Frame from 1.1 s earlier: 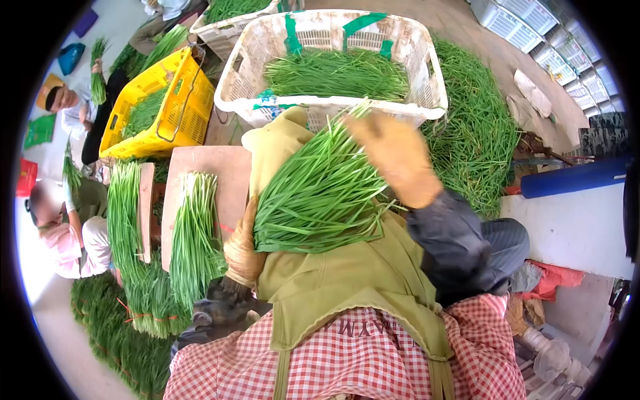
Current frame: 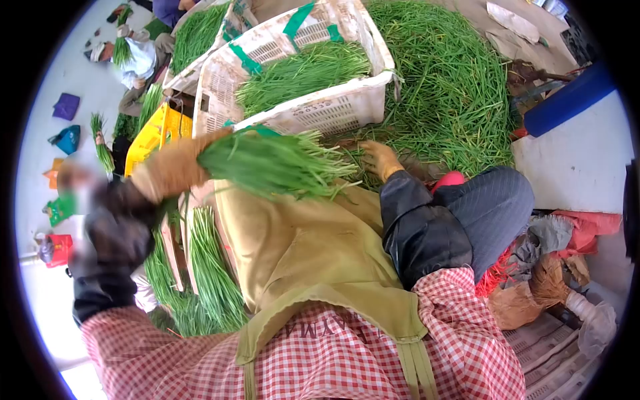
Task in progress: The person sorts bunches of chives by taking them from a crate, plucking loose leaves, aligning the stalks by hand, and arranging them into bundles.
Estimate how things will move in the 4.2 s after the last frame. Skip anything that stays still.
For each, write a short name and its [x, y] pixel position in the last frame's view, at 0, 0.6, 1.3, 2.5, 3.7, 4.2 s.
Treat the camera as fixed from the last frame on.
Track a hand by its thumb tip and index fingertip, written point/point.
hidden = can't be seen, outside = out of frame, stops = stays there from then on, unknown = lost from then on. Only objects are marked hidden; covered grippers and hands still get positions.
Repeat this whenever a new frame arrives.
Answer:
loose bunch of green chives: [272, 163] [276, 175] [261, 172] [244, 194] [249, 177] [240, 194]
left hand: [212, 173]/[229, 134] [216, 229]/[209, 241] [237, 239]/[246, 250] [224, 254]/[232, 251] [223, 242]/[236, 257] [224, 257]/[233, 263]
right hand: [366, 146]/[361, 148] [385, 106]/[351, 99] [285, 144]/[293, 148] [231, 147]/[244, 138] [375, 68]/[381, 72] [206, 165]/[204, 169]

